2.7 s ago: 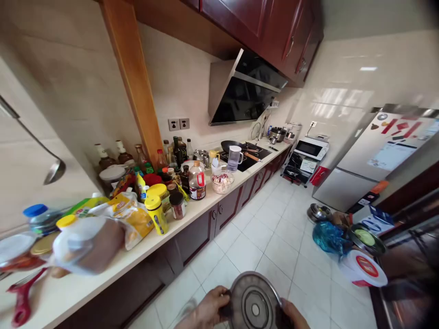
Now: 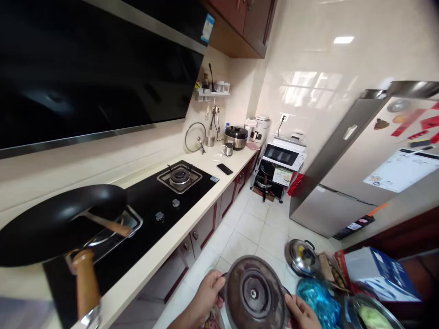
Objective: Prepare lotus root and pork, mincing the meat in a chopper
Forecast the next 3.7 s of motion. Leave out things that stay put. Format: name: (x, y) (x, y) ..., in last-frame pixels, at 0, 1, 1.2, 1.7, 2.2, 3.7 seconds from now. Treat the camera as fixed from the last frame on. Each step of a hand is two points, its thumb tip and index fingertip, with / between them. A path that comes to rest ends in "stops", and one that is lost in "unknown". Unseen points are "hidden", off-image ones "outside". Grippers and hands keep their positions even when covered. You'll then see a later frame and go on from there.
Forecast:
round brown translucent chopper lid: (254, 295) (236, 161) (235, 158) (230, 155) (229, 157) (233, 156)
clear chopper bowl with pork: (246, 309) (237, 157) (236, 154) (232, 151) (231, 153) (236, 150)
left hand: (228, 275)/(224, 284) (230, 154)/(229, 160) (230, 151)/(230, 157) (226, 150)/(226, 155) (225, 154)/(222, 155) (238, 151)/(225, 149)
right hand: (285, 293)/(289, 310) (242, 149)/(243, 153) (238, 147)/(239, 150) (233, 144)/(233, 146) (232, 146)/(224, 144) (233, 139)/(227, 135)

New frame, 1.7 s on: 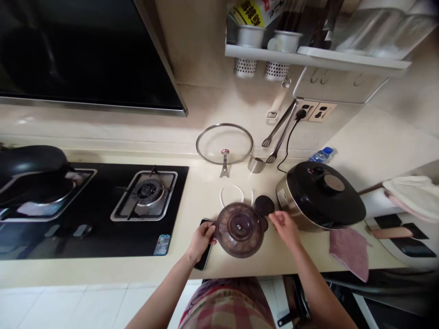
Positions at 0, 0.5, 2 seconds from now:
clear chopper bowl with pork: (239, 232) (240, 231) (247, 241)
steel chopper motor with dark top: (263, 207) (259, 204) (247, 216)
left hand: (218, 225)/(216, 230) (214, 227)/(213, 220) (247, 254)/(230, 213)
right hand: (268, 215)/(272, 213) (265, 213)/(252, 197) (252, 222)/(247, 196)

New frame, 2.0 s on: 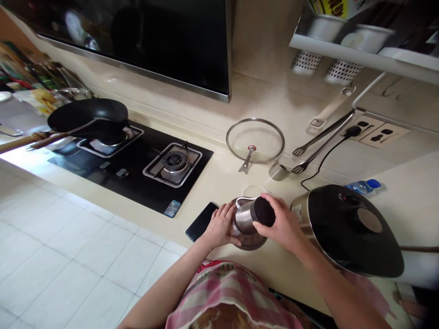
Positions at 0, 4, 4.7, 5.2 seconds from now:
round brown translucent chopper lid: (246, 232) (271, 192) stops
white power cord with plug: (252, 191) (337, 175) (338, 179) (339, 174)
right hand: (258, 220)/(261, 194) (386, 133)/(380, 138) (384, 130)/(382, 137) (384, 129)/(379, 135)

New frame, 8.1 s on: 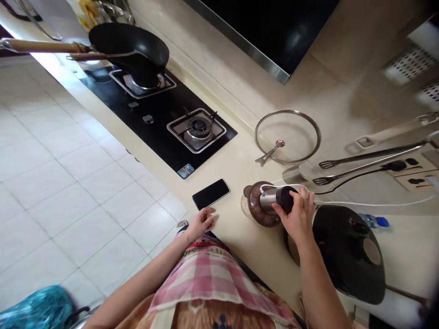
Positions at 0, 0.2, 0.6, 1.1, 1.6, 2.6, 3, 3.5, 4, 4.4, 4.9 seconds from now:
white power cord with plug: (367, 204) (367, 204) (367, 204) (350, 200) (375, 203) stops
left hand: (217, 216)/(215, 213) (232, 212)/(229, 209) (254, 192)/(247, 193) unknown
right hand: (276, 204)/(289, 192) (281, 209)/(288, 193) (302, 211)/(307, 192) (431, 212)/(436, 194) (428, 215)/(422, 213) (280, 200)/(291, 191) (277, 200)/(290, 191) stops

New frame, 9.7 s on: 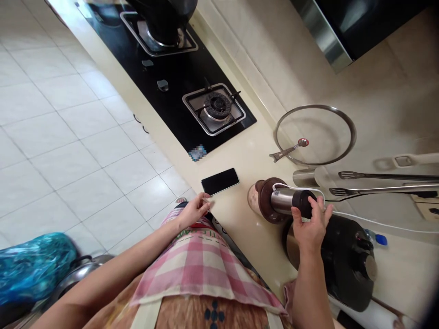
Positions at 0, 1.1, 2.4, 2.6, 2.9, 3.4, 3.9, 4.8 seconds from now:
steel chopper motor with dark top: (294, 202) (293, 202) (293, 201) (293, 202) (295, 202) (301, 208) (306, 211) (285, 196)
left hand: (212, 203)/(211, 199) (207, 203)/(206, 199) (206, 204)/(205, 199) (205, 205)/(204, 200) (210, 210)/(208, 204) (253, 197)/(247, 197) (263, 188)/(258, 189) (273, 178)/(267, 174)
right hand: (292, 208)/(308, 197) (291, 208)/(308, 198) (292, 207)/(307, 197) (293, 206)/(307, 197) (300, 208)/(307, 197) (307, 212)/(307, 198) (310, 214)/(308, 199) (291, 219)/(285, 216)

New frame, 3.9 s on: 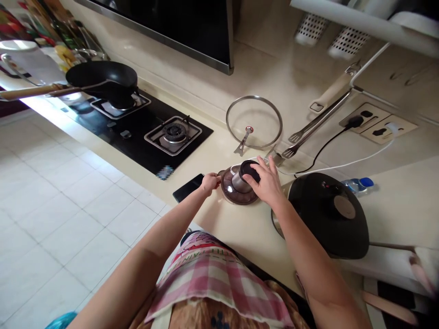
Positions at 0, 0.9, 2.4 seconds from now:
left hand: (224, 177)/(219, 179) (230, 167)/(227, 166) (218, 173)/(219, 170)
right hand: (244, 174)/(249, 167) (256, 193)/(257, 195) (240, 178)/(248, 163)

